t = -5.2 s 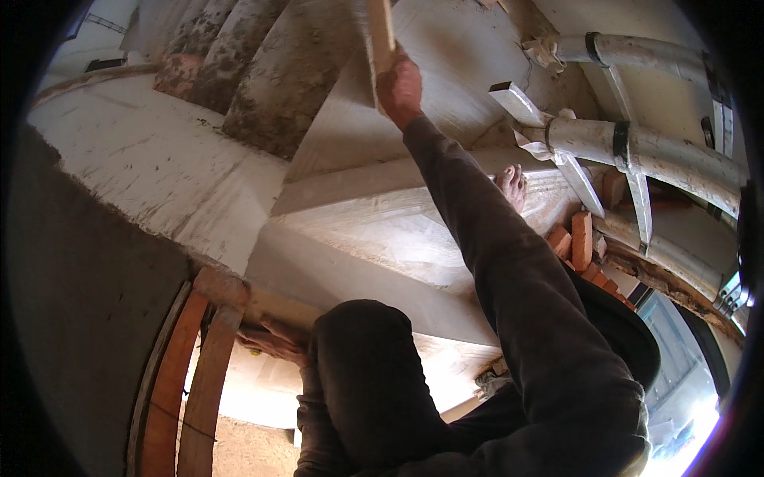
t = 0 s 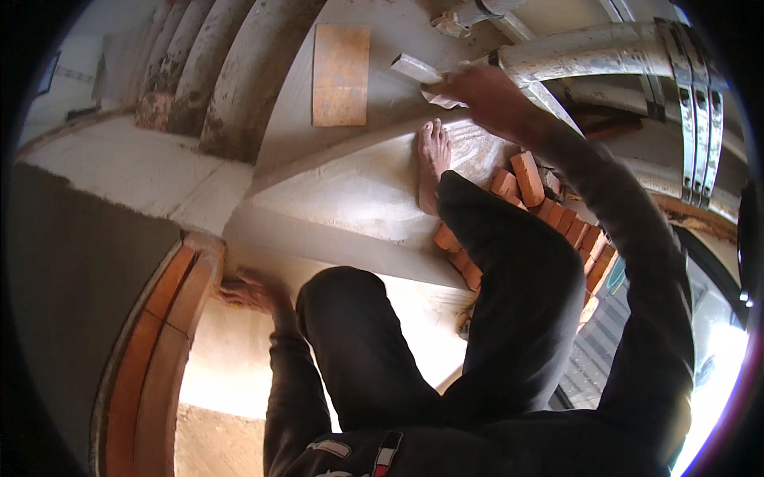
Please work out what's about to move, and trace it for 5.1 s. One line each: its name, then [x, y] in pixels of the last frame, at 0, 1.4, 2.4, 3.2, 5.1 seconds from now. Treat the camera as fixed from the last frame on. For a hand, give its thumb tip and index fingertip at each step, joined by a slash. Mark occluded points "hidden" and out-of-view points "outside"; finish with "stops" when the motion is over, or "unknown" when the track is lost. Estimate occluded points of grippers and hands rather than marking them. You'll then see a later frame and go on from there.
right hand: [459, 103]/[449, 97] [649, 89]/[630, 52] [589, 85]/[573, 35] [590, 115]/[575, 54] [287, 60]/[297, 46]

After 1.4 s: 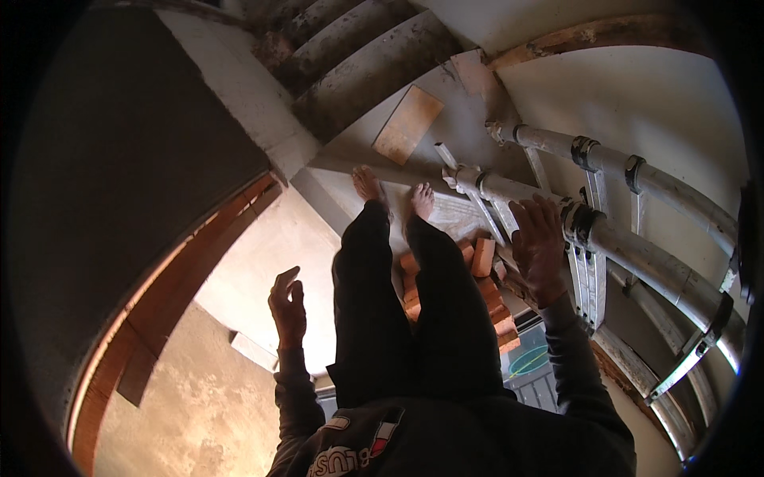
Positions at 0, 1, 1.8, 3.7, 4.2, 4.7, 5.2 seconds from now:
left hand: [296, 282]/[297, 269] [318, 153]/[317, 152] [295, 129]/[293, 129] outside outside outside unknown
right hand: [520, 229]/[517, 209] [529, 217]/[537, 185] [516, 233]/[531, 196] [381, 104]/[392, 97] [394, 147]/[416, 151] [387, 146]/[414, 151] [372, 147]/[381, 158]

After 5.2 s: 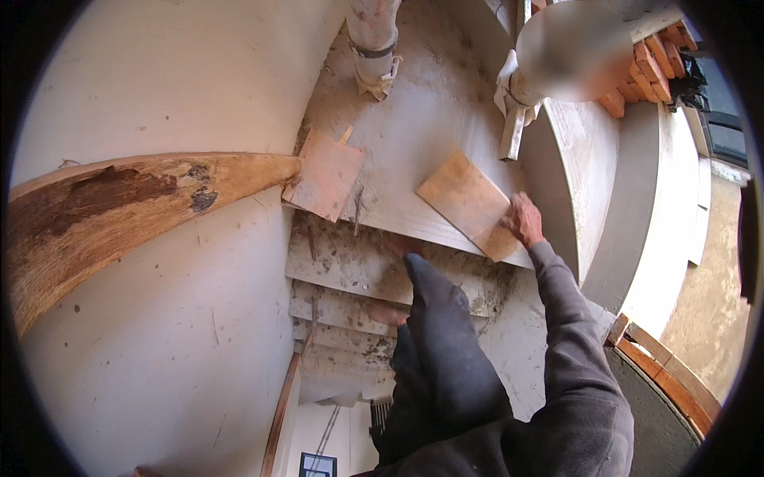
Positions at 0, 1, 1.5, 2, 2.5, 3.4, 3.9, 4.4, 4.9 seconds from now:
rectangular plywood board: [472, 205] [455, 49] [462, 54] [457, 47] [428, 29] [437, 44] [434, 144] [441, 112] [429, 167]
right hand: [503, 222]/[511, 203] [458, 77]/[465, 76] [474, 86]/[477, 70] [474, 69]/[473, 65] [455, 49]/[452, 40] [462, 71]/[460, 72] [460, 177]/[455, 155] [468, 136]/[459, 118] [463, 179]/[447, 161]

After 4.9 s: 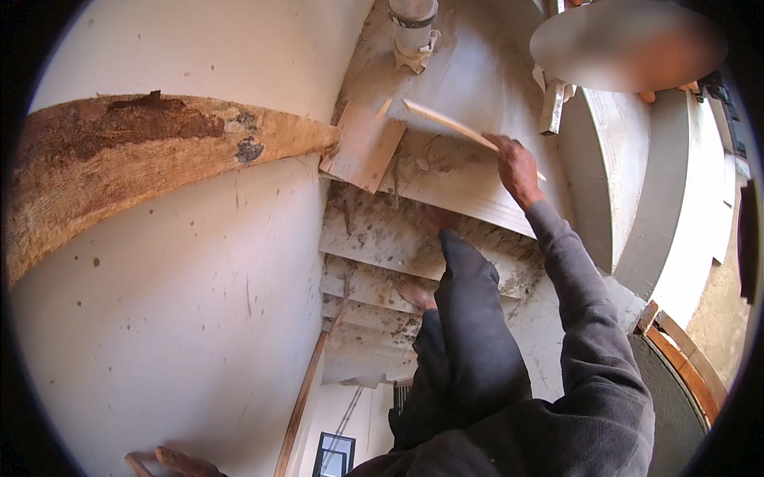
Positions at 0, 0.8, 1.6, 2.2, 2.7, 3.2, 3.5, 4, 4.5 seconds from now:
rectangular plywood board: [473, 135] [463, 165] [472, 175] [460, 125] [502, 177] [509, 221] [507, 202] [511, 199] [504, 201]
left hand: [161, 448]/[131, 456] [210, 470]/[183, 464] [362, 416]/[355, 407] [365, 417]/[362, 412] [371, 420]/[369, 414] [358, 418]/[353, 411] [359, 420]/[355, 413] [374, 419]/[372, 413] [387, 419]/[383, 411]
right hand: [502, 155]/[487, 135] [497, 179]/[479, 164] [497, 192]/[480, 176] [488, 149]/[475, 130] [526, 197]/[514, 182] [536, 238]/[522, 221] [534, 223]/[528, 208] [530, 223]/[528, 206] [527, 225]/[521, 209]

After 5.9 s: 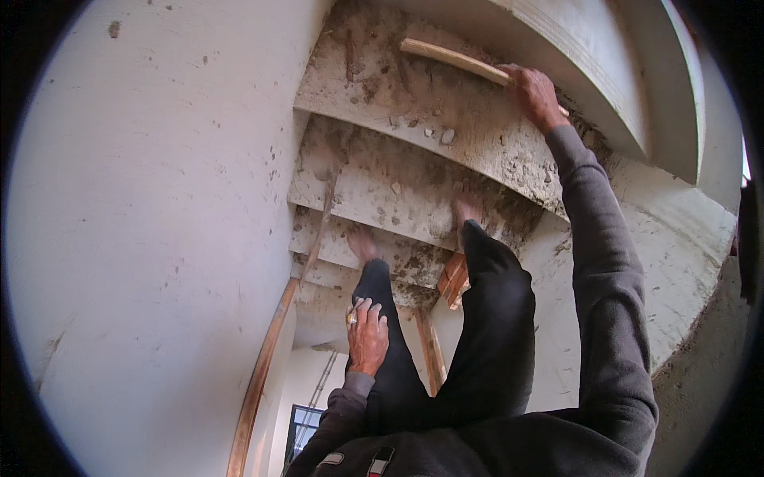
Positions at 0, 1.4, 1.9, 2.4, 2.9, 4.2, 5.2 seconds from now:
rectangular plywood board: [483, 69] [396, 62] [397, 108] [403, 31] [365, 138] [452, 164] [561, 112]
left hand: [382, 319]/[378, 306] [381, 314]/[374, 304] [376, 319]/[370, 309] [368, 322]/[362, 312] [370, 321]/[364, 311] [367, 323]/[364, 313] [375, 319]/[371, 309]
right hand: [514, 79]/[500, 62] [431, 67]/[410, 56] [432, 116]/[415, 103] [434, 47]/[415, 31] [393, 140]/[371, 124] [479, 177]/[464, 160] [579, 133]/[570, 115]

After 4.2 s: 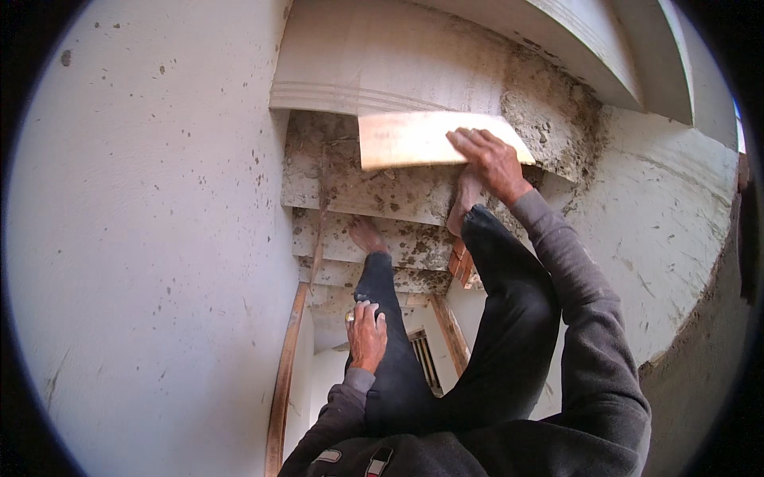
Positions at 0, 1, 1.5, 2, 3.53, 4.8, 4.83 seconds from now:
rectangular plywood board: [439, 138] [542, 70] [522, 125] [500, 133] [497, 88] [554, 153] [552, 158]
left hand: [381, 317]/[376, 307] [388, 312]/[382, 302] [382, 313]/[378, 303] [382, 309]/[379, 299] [383, 305]/[379, 296] [392, 307]/[388, 297] [391, 308]/[388, 297]
right hand: [469, 148]/[451, 132] [564, 88]/[551, 71] [549, 142]/[536, 125] [526, 143]/[511, 129] [519, 93]/[505, 80] [577, 174]/[569, 154] [576, 179]/[568, 160]

